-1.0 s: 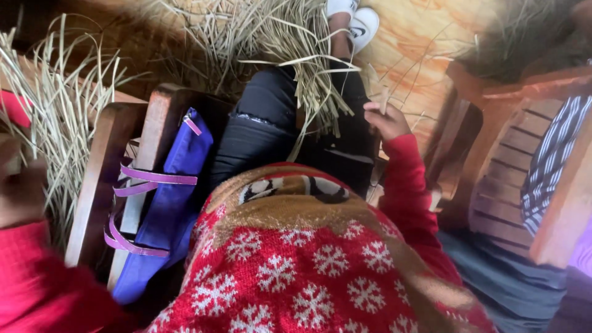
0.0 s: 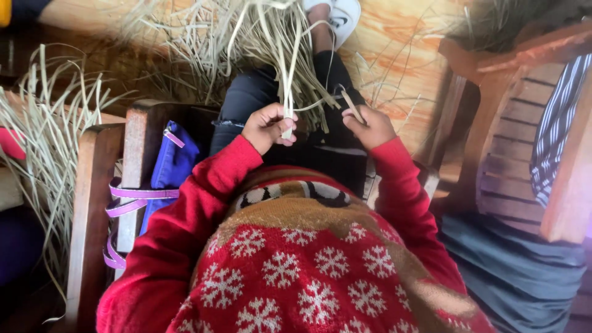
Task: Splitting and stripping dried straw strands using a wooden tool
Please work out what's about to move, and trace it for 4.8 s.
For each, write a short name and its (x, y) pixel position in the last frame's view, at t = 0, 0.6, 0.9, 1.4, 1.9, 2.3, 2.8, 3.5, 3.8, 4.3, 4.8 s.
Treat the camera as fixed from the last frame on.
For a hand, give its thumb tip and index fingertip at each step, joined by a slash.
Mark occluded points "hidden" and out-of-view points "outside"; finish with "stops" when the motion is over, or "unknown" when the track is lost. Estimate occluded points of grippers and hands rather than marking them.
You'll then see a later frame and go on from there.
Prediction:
flat wooden tool: (352, 106) (344, 97) (349, 98) (355, 86) (380, 68) (365, 82) (418, 75) (519, 40) (513, 58) outside outside
pale split straw strands: (288, 85) (325, 82) (327, 75) (321, 73) (342, 65) (290, 41) (253, 2) (267, 33) (151, 40) (319, 67) (228, 47)
left hand: (292, 122)/(295, 118) (319, 125)/(318, 119) (319, 118)/(320, 114) (324, 114)/(325, 109) (321, 102)/(328, 108) (294, 75)/(303, 77) (265, 51)/(266, 50) (257, 85)/(263, 78) (188, 66)/(185, 58) (258, 109)/(263, 115) (68, 100)/(61, 109)
right hand: (344, 118)/(345, 113) (321, 108)/(321, 102) (317, 104)/(326, 94) (329, 94)/(325, 103) (369, 59)/(372, 67) (333, 99)/(334, 103) (411, 90)/(421, 79) (480, 25)/(472, 34) (487, 54)/(481, 60) outside (487, 36)/(506, 17)

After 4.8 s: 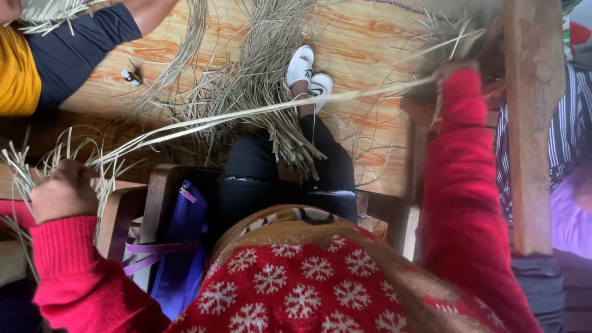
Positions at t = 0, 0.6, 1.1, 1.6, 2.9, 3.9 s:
flat wooden tool: (391, 55) (384, 47) (317, 105) (336, 100) (327, 109) (393, 99)
pale split straw strands: (231, 116) (274, 104) (302, 110) (320, 100) (296, 100) (254, 90)
left hand: (95, 167)/(87, 175) (259, 138)/(261, 143) (286, 153)/(286, 157) (275, 159)/(273, 135) (297, 96)/(301, 96) (231, 63)/(238, 60)
right hand: (431, 93)/(441, 79) (380, 41)/(365, 58) (299, 108)/(291, 108) (303, 113)/(300, 113) (308, 110)/(310, 115) (380, 109)/(376, 106)

